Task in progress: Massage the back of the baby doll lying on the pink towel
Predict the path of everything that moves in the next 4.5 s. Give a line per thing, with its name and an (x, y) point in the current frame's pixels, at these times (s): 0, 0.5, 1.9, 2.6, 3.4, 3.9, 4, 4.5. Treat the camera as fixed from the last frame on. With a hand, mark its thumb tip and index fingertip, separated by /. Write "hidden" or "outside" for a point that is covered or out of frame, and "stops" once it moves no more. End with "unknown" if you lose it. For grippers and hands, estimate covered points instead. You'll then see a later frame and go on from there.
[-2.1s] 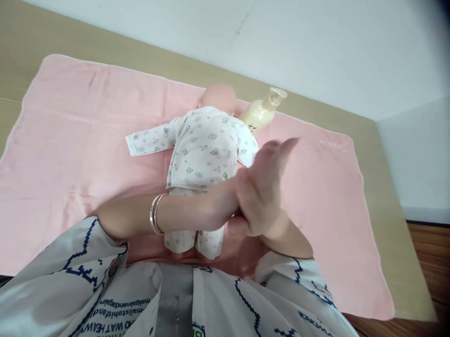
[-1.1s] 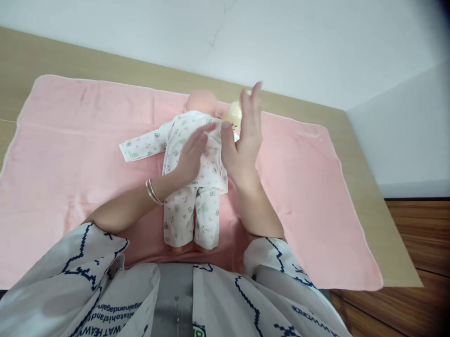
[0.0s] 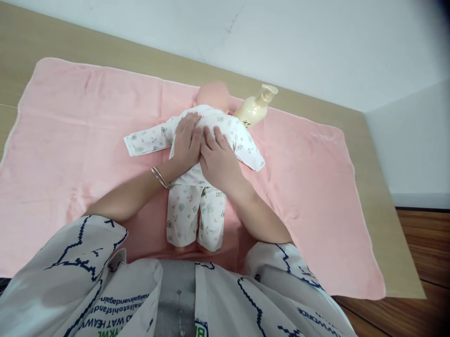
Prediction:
left hand: (198, 128)/(200, 118) (204, 132)/(204, 122) (207, 140)/(209, 128) (206, 144)/(211, 130) (207, 143)/(209, 127) (207, 145)/(212, 133) (207, 148)/(212, 140) (205, 145)/(210, 129)
right hand: (204, 149)/(201, 130) (209, 135)/(218, 121) (212, 141)/(218, 122) (210, 140)/(217, 122) (211, 141)/(220, 121) (211, 144)/(212, 125) (212, 148)/(213, 130) (210, 143)/(209, 123)

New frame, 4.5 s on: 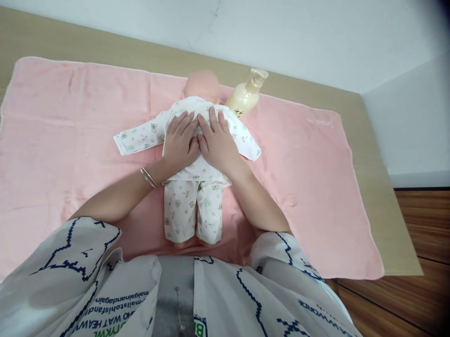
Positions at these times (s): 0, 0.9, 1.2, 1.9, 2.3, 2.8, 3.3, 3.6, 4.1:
right hand: (202, 137)/(199, 116) (204, 135)/(203, 118) (204, 135)/(202, 122) (200, 135)/(199, 114) (202, 139)/(200, 122) (202, 132)/(199, 112) (203, 136)/(207, 123) (201, 135)/(206, 117) (204, 139)/(207, 123)

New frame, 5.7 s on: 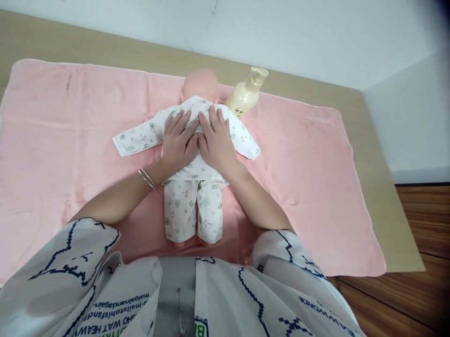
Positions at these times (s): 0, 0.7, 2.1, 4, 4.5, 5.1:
left hand: (197, 135)/(200, 120) (192, 133)/(192, 115) (203, 52)/(240, 54) unknown
right hand: (200, 135)/(200, 114) (200, 137)/(195, 116) (246, 88)/(249, 64) (191, 228)/(183, 149) unknown

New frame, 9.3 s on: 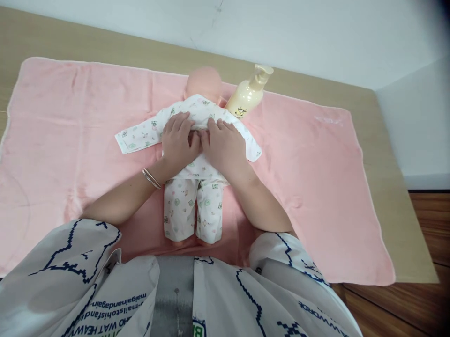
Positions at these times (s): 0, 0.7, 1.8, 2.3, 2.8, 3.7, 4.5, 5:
left hand: (197, 133)/(196, 126) (199, 132)/(199, 122) (198, 135)/(203, 124) (198, 132)/(201, 117) (197, 131)/(199, 114) (196, 132)/(200, 118) (193, 128)/(195, 113) (192, 128)/(194, 112)
right hand: (203, 131)/(210, 120) (202, 129)/(205, 112) (203, 136)/(202, 119) (201, 128)/(198, 109) (201, 129)/(204, 110) (200, 131)/(200, 110) (200, 127)/(198, 111) (201, 127)/(197, 106)

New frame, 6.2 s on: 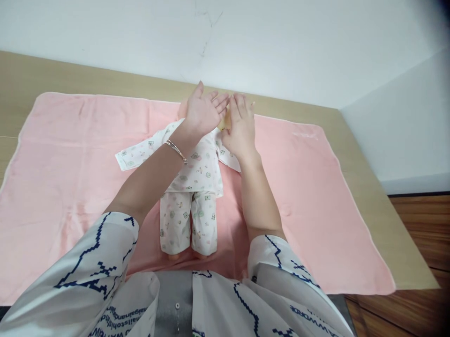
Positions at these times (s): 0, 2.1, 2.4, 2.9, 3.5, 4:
left hand: (207, 87)/(223, 89) (119, 145)/(184, 127) unknown
right hand: (221, 123)/(227, 95) (163, 262)/(140, 258) (156, 273)/(128, 271) unknown

